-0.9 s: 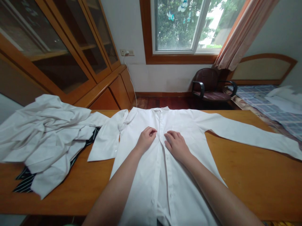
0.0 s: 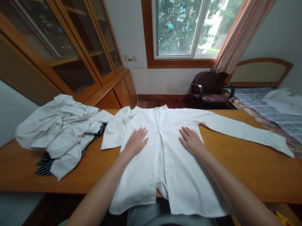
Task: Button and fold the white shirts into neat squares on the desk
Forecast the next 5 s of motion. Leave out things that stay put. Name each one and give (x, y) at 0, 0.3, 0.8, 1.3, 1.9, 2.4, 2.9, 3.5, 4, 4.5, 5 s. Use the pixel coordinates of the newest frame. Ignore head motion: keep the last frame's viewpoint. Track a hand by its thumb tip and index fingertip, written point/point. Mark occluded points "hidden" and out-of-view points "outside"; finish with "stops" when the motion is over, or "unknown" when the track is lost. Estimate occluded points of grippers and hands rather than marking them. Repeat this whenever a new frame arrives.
white long-sleeved button shirt: (164, 149) (164, 147) (165, 146) (165, 147) (166, 145) (165, 141) stops
left hand: (147, 139)/(148, 132) (147, 135)/(149, 128) (147, 135)/(149, 128) (155, 152)/(160, 151) (158, 148)/(165, 144) (159, 144)/(164, 140) (161, 166)/(162, 160) (154, 184)/(152, 186) (154, 150)/(154, 151) (156, 158)/(151, 156) (151, 158)/(149, 158)
right hand: (180, 138)/(180, 130) (180, 134)/(179, 127) (181, 132)/(180, 127) (182, 133)/(180, 128) (182, 130)/(180, 126) (172, 149)/(167, 143) (172, 149)/(168, 144) (172, 149)/(168, 144) (172, 149)/(168, 144) (165, 159)/(169, 156) (167, 159)/(169, 159)

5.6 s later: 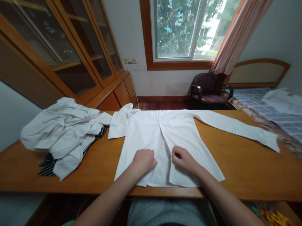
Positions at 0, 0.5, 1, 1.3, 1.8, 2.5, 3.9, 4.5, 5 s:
left hand: (153, 159)/(151, 158) (154, 158)/(153, 158) (152, 158)/(151, 160) (155, 154)/(155, 156) (159, 159)/(159, 160) (153, 145)/(154, 146) (152, 130)/(155, 130) (159, 138)/(161, 138) (160, 137)/(160, 138)
right hand: (174, 156)/(175, 160) (174, 156)/(175, 160) (173, 156)/(175, 160) (174, 156)/(176, 159) (172, 155)/(173, 159) (169, 152)/(166, 149) (160, 139)/(162, 139) (164, 138)/(164, 140) (164, 136)/(162, 138)

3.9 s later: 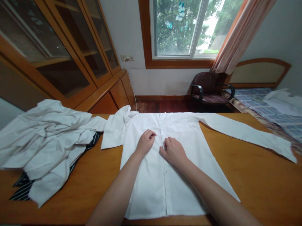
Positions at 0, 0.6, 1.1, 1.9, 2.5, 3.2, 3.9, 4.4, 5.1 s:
left hand: (152, 137)/(156, 137) (160, 146)/(163, 146) (162, 146)/(162, 147) (161, 144)/(161, 145) (163, 144)/(159, 142) stops
right hand: (162, 147)/(165, 147) (167, 146)/(166, 148) (167, 145)/(165, 147) (167, 144)/(164, 145) (167, 143)/(164, 145) (166, 142)/(163, 143) (167, 144)/(163, 143) (165, 144)/(164, 143) (164, 145)/(164, 144)

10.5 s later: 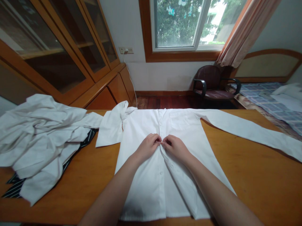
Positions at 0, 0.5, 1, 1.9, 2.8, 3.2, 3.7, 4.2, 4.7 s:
left hand: (160, 142)/(161, 144) (160, 142)/(159, 143) (160, 142)/(156, 143) stops

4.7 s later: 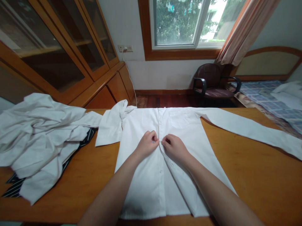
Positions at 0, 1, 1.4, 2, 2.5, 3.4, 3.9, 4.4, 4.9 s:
left hand: (157, 141)/(155, 142) (159, 141)/(158, 140) (159, 140)/(158, 140) (159, 141)/(156, 140) (159, 141)/(156, 140) (158, 141)/(156, 140) (158, 142)/(159, 136) stops

